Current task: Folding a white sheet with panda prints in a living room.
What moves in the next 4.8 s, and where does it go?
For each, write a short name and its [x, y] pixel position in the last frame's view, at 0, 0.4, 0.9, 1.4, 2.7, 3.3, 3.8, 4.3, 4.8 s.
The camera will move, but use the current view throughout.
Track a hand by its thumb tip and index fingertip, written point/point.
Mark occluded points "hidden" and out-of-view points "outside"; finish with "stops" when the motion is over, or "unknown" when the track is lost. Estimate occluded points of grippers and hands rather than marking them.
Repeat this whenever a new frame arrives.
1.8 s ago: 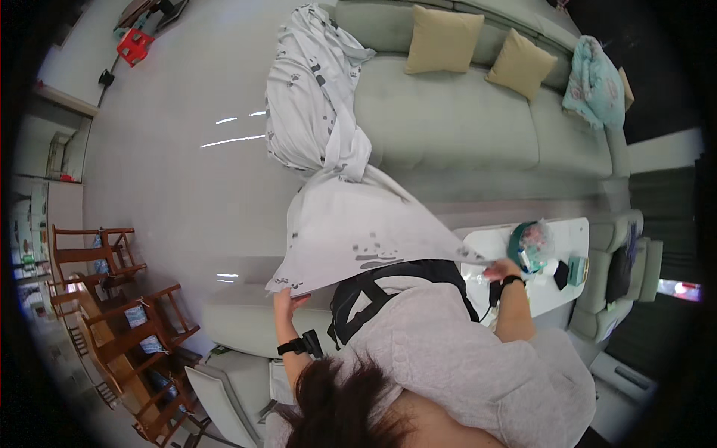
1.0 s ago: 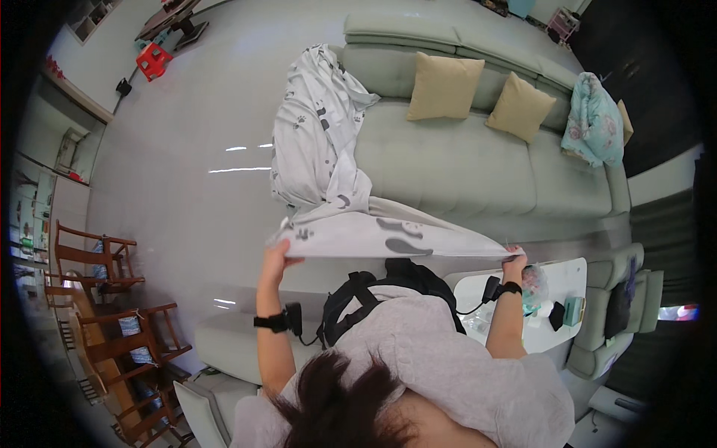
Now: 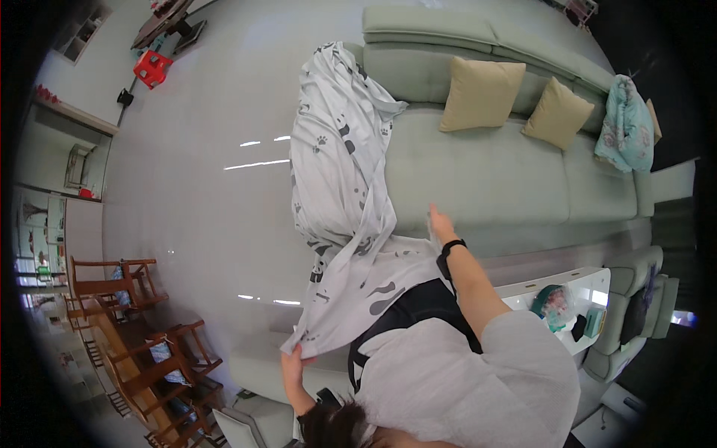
white panda-print sheet: [347, 202] [339, 180] [340, 179] [333, 160] [315, 196] [312, 184] [383, 218] [419, 217] [429, 165]
left hand: [300, 345]/[298, 337] [291, 357]/[295, 354] [291, 361]/[295, 359] [283, 332]/[288, 326] [257, 302]/[265, 306] [266, 284]/[254, 266] [346, 221]/[347, 214] [365, 226]/[364, 221] [182, 79]/[178, 71]
right hand: [432, 208]/[432, 219] [380, 194]/[386, 201] [377, 202]/[381, 205] [393, 177]/[389, 182] [460, 285]/[470, 282] [376, 218]/[391, 224] [663, 303]/[657, 300] [662, 328]/[662, 322] [676, 216]/[672, 205]

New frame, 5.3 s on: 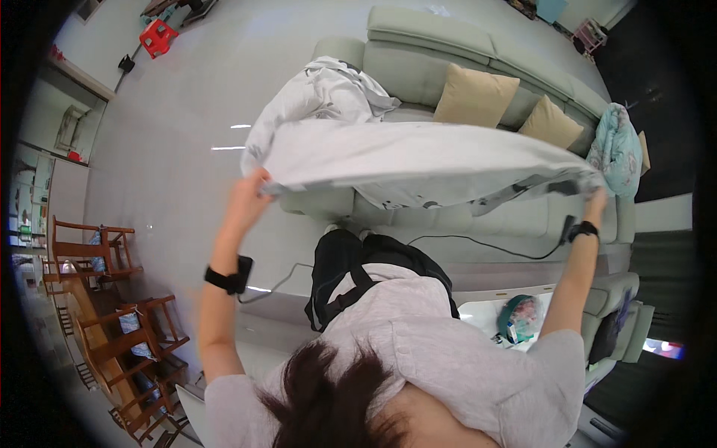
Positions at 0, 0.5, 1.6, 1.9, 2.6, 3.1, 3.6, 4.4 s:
white panda-print sheet: [387, 151] [357, 166] [388, 202] [347, 186] [303, 166] [352, 212] [360, 119] [390, 149]
left hand: [267, 194]/[266, 183] [374, 234]/[369, 228] [320, 181]/[328, 174] [258, 118]/[261, 108] [195, 214]/[194, 205] [221, 238]/[222, 235] [206, 62]/[204, 54] [258, 144]/[261, 149]
right hand: [603, 186]/[599, 184] [397, 225]/[389, 201] [555, 416]/[557, 411] [543, 306]/[552, 285] [473, 225]/[478, 213] [447, 292]/[453, 296] [567, 134]/[568, 140] [487, 230]/[481, 237]

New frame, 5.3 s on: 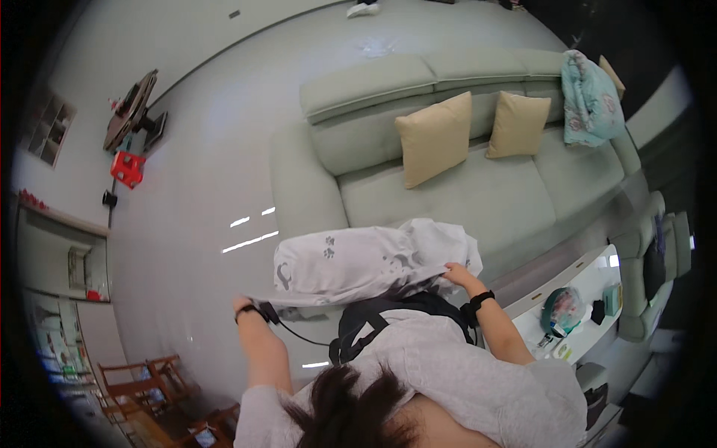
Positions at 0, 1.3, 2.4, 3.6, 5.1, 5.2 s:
white panda-print sheet: [370, 260] [390, 171] [421, 216] [405, 259] [391, 382] [400, 370]
left hand: [249, 293]/[246, 292] [309, 296]/[310, 293] [395, 284]/[389, 275] [310, 322]/[311, 319] outside outside
right hand: [443, 275]/[445, 269] [526, 169]/[515, 167] [414, 280]/[418, 287] [508, 332]/[504, 332] [525, 327]/[524, 324] [531, 329]/[528, 325]

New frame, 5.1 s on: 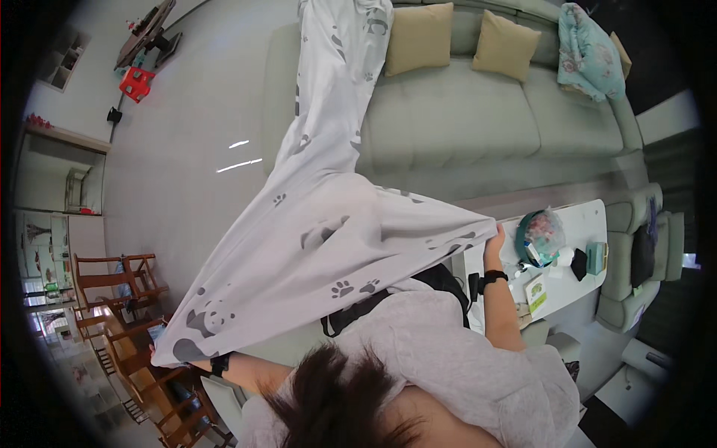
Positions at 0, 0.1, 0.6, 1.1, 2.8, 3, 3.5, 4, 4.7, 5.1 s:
white panda-print sheet: [330, 196] [343, 187] [338, 163] [293, 150] [465, 95] [459, 119] [383, 110] [368, 130] [380, 161] [387, 161]
left hand: [147, 280]/[147, 271] [140, 298]/[140, 290] [206, 198]/[212, 199] [261, 198]/[265, 213] [362, 131]/[368, 125] [391, 167]/[395, 161] [383, 186]/[382, 182] [376, 216]/[374, 212] [344, 220]/[344, 208] [330, 235]/[323, 238]
right hand: [496, 233]/[495, 229] [503, 238]/[500, 233] [419, 264]/[429, 253] [306, 245]/[320, 221] [516, 232]/[518, 229] [438, 261]/[440, 261] [405, 213]/[404, 226] [380, 228]/[384, 234] [446, 183]/[443, 178] [494, 200]/[494, 193]

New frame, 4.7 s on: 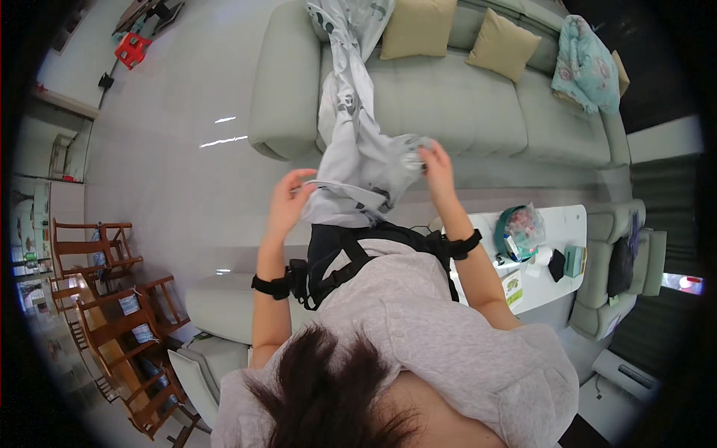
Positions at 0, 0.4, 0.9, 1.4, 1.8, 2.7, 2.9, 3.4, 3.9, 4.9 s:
white panda-print sheet: [353, 129] [361, 130] [353, 135] [350, 134] [354, 131] [350, 120] [350, 120] [349, 112] [355, 107] [355, 99]
left hand: [314, 189]/[315, 176] [300, 205]/[293, 209] [278, 196]/[280, 201] [275, 188]/[282, 192] [369, 222]/[373, 212] [350, 191]/[347, 192] [340, 181]/[339, 183] [353, 172]/[359, 175] [369, 166]/[372, 173] [375, 170]/[376, 171]
right hand: [421, 154]/[418, 149] [471, 176]/[472, 168] [457, 178]/[458, 173] [453, 186]/[454, 177] [380, 185]/[373, 189] [367, 214]/[372, 209] [393, 186]/[389, 176] [377, 185]/[369, 165] [390, 185]/[385, 165] [392, 190]/[388, 152]

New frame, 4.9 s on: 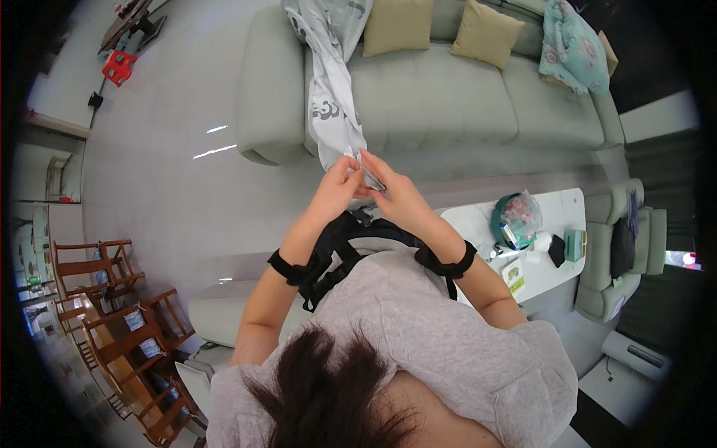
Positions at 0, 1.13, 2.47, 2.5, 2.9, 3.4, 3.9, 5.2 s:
white panda-print sheet: [334, 101] [356, 51] [342, 27] [341, 28] [341, 33] [332, 24] [413, 57] [427, 64]
left hand: [359, 170]/[361, 171] [338, 115]/[348, 109] [316, 35]/[315, 36] [318, 35]/[318, 36] [376, 87]/[378, 86] [334, 62]/[339, 58] [364, 95]/[365, 88] [362, 129]/[360, 129]
right hand: [376, 189]/[369, 151] [643, 282]/[646, 287] [557, 429]/[565, 420] [557, 427]/[565, 418] [443, 130]/[451, 124] [376, 53]/[370, 46] [499, 28]/[502, 30] [536, 43]/[527, 35]

